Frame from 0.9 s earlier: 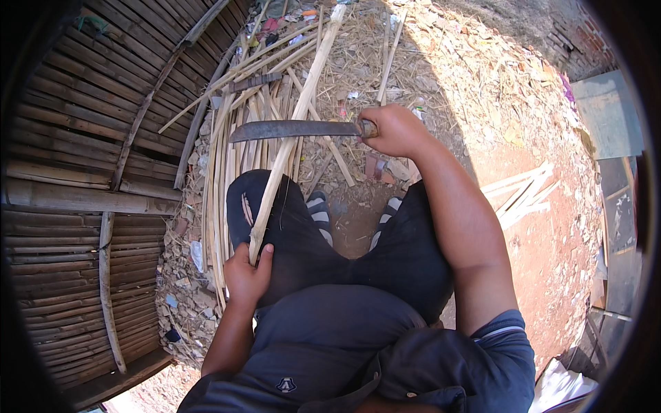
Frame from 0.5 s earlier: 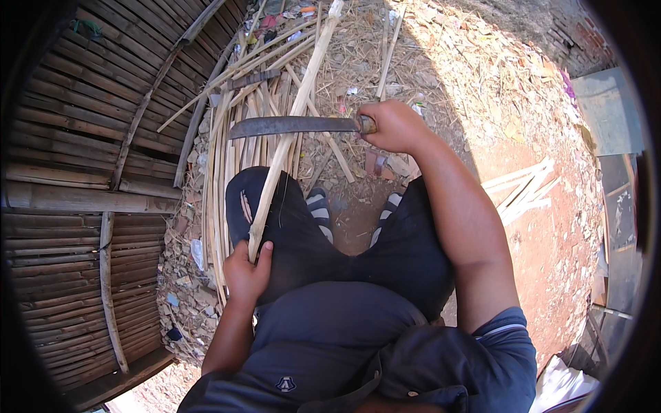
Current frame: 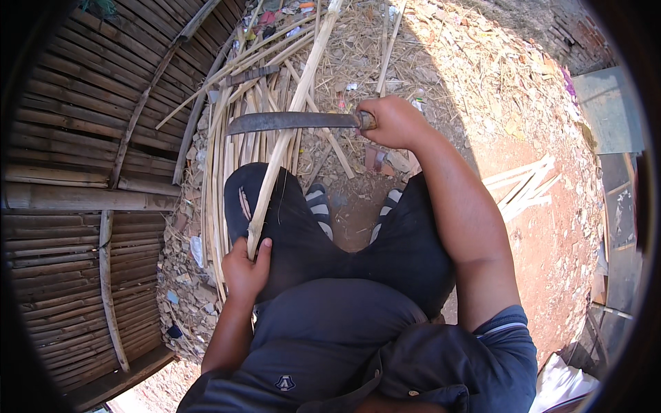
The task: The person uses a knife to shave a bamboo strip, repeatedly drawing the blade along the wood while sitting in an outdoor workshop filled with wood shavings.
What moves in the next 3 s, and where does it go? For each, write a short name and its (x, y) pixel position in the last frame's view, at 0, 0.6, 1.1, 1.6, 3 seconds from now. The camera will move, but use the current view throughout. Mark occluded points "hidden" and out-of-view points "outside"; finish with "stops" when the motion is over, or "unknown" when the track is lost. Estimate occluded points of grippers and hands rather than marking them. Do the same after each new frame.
long steel machete knife: (301, 120) (300, 120) (299, 120) (299, 121) (315, 97)
long pale bamboo strip: (285, 136) (285, 137) (285, 138) (286, 138) (296, 127)

